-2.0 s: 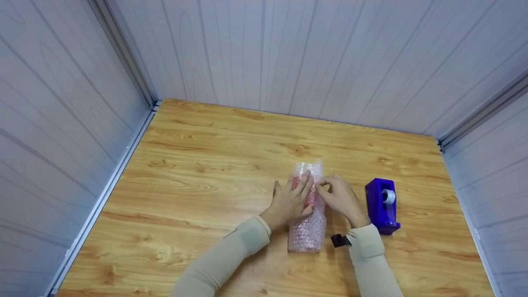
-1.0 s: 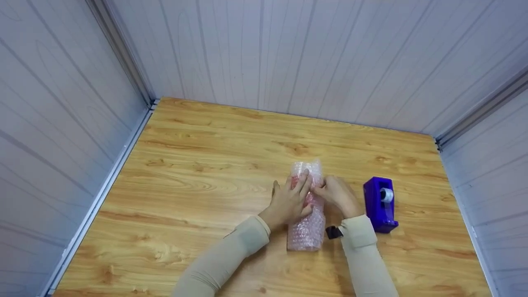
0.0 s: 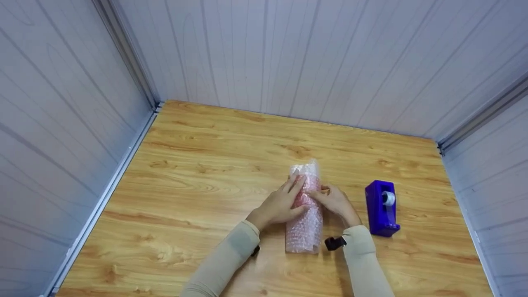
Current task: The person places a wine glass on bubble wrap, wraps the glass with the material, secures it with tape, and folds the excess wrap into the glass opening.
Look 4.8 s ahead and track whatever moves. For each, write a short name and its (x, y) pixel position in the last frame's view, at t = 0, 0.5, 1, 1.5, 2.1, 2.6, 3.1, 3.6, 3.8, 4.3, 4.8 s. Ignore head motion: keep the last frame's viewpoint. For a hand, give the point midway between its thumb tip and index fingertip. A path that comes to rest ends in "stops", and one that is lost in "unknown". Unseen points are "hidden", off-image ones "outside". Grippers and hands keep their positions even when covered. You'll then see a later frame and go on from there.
red glass in bubble wrap: (304, 207) (304, 208) (307, 199) (315, 188) (317, 191) (319, 191) (320, 192) (319, 192) stops
left hand: (304, 189) (298, 188) (302, 176) (305, 179) (309, 181) (312, 181) (314, 183) (311, 184) (308, 189) (312, 195) (311, 197)
right hand: (311, 188) (308, 194) (314, 184) (318, 185) (321, 190) (326, 187) (327, 187) (331, 189) (328, 193) (325, 194) (323, 197)

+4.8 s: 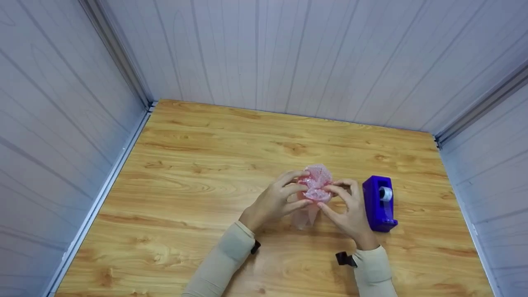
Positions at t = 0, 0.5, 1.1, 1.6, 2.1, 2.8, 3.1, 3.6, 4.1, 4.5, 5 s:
left hand: (307, 195) (311, 192) (314, 196) (313, 196) (314, 190) (309, 192) (314, 190) (324, 169) (321, 170) (319, 169) (314, 188)

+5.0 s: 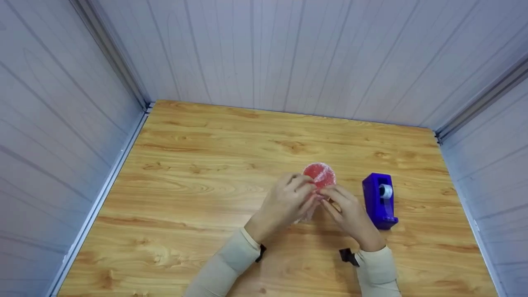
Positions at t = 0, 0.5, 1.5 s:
right hand: (316, 195) (318, 194) (324, 171)

